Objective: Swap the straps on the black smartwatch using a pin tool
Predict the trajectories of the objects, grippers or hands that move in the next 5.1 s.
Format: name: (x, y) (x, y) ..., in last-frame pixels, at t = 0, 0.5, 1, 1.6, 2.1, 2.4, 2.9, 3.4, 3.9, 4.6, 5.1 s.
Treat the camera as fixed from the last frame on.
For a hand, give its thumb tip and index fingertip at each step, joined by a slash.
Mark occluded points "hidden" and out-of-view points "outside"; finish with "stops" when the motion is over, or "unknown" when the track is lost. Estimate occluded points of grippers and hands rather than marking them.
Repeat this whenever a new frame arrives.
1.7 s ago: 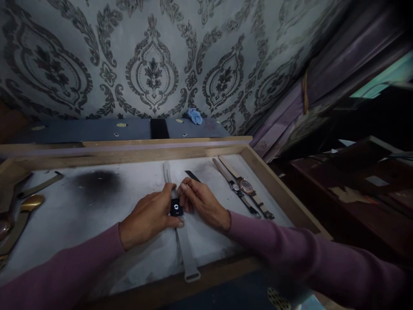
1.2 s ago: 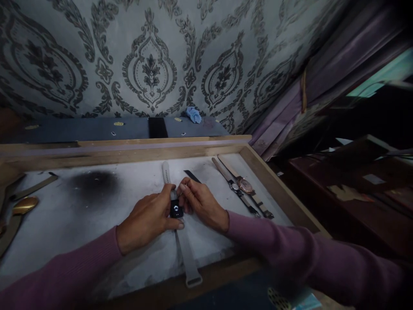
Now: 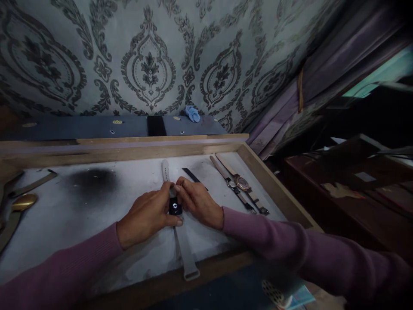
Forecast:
black smartwatch with gray buckle strap: (175, 207) (175, 206) (176, 207) (175, 208) (175, 207) (176, 207) (176, 209) (176, 208) (176, 208) (174, 209) (178, 198)
gray perforated watch strap: (166, 171) (166, 171) (166, 170) (165, 171) (165, 171) (166, 170) (166, 171) (166, 173) (166, 173) (164, 173) (161, 162)
thin metal pin tool: (176, 187) (176, 186) (175, 185) (175, 186) (175, 186) (175, 185) (173, 188) (174, 187) (174, 187) (186, 181) (168, 210)
left hand: (181, 220)/(176, 197) (182, 220)/(176, 199) (182, 221)/(175, 198) (183, 221)/(175, 199) (182, 220)/(175, 198) (182, 220)/(175, 199) (182, 222)/(174, 201) (182, 223)/(174, 201) (182, 222)/(174, 201) (183, 219)/(176, 190) (175, 188)/(173, 182)
right hand: (175, 185)/(178, 194) (177, 183)/(177, 194) (174, 185)/(177, 195) (175, 183)/(177, 194) (175, 184)/(177, 195) (175, 183)/(177, 194) (172, 188)/(173, 196) (174, 188)/(175, 196) (173, 187)/(176, 196) (188, 173)/(185, 189) (167, 205)/(169, 206)

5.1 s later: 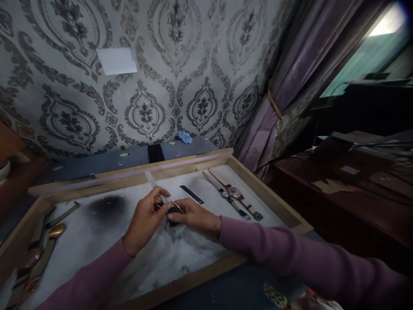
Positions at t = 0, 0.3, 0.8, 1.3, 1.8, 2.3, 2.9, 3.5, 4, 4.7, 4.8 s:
black smartwatch with gray buckle strap: (174, 212) (176, 214) (178, 201) (176, 218) (170, 222) (175, 217) (185, 224) (184, 222) stops
gray perforated watch strap: (153, 183) (120, 166) (172, 182) (186, 193) (176, 193) (188, 181) stops
thin metal pin tool: (166, 222) (167, 219) (167, 219) (167, 223) (170, 211) (197, 178) hidden hidden (191, 200) (188, 203) (191, 200)
left hand: (171, 203)/(169, 199) (149, 177)/(142, 172) (176, 204)/(176, 200) (179, 208)/(174, 213) (175, 219)/(168, 215) (180, 217)/(169, 216) (180, 223)/(180, 215) (185, 226)/(184, 212) stops
right hand: (165, 217)/(169, 220) (167, 224)/(174, 228) (173, 202)/(173, 206) (165, 221)/(181, 222) (188, 192)/(182, 191) (194, 173)/(190, 189) (177, 203)/(187, 206) (175, 200)/(181, 204) (187, 204)/(189, 207) (187, 202)/(188, 210) (187, 202)/(188, 207)

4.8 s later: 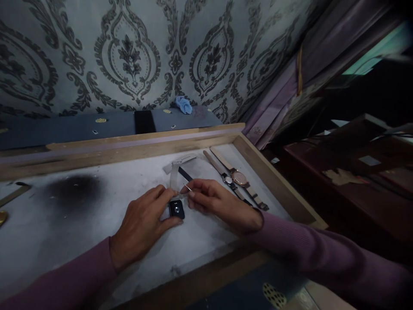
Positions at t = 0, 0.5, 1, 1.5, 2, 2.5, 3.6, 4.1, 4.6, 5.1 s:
thin metal pin tool: (188, 189) (181, 177) (182, 198) (181, 196) (178, 195) (179, 194) (176, 195) stops

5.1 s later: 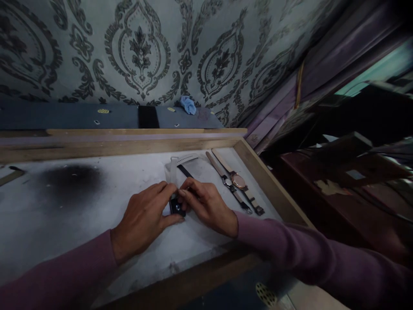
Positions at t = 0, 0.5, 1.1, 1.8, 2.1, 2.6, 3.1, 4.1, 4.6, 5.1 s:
right hand: (179, 191)/(183, 199) (178, 192)/(181, 200) (180, 189)/(184, 197) (178, 192)/(183, 200) (178, 192)/(183, 200) (183, 190)/(186, 196) (181, 191)/(186, 198) (185, 186)/(189, 193) (184, 188)/(187, 196) (182, 189)/(186, 196)

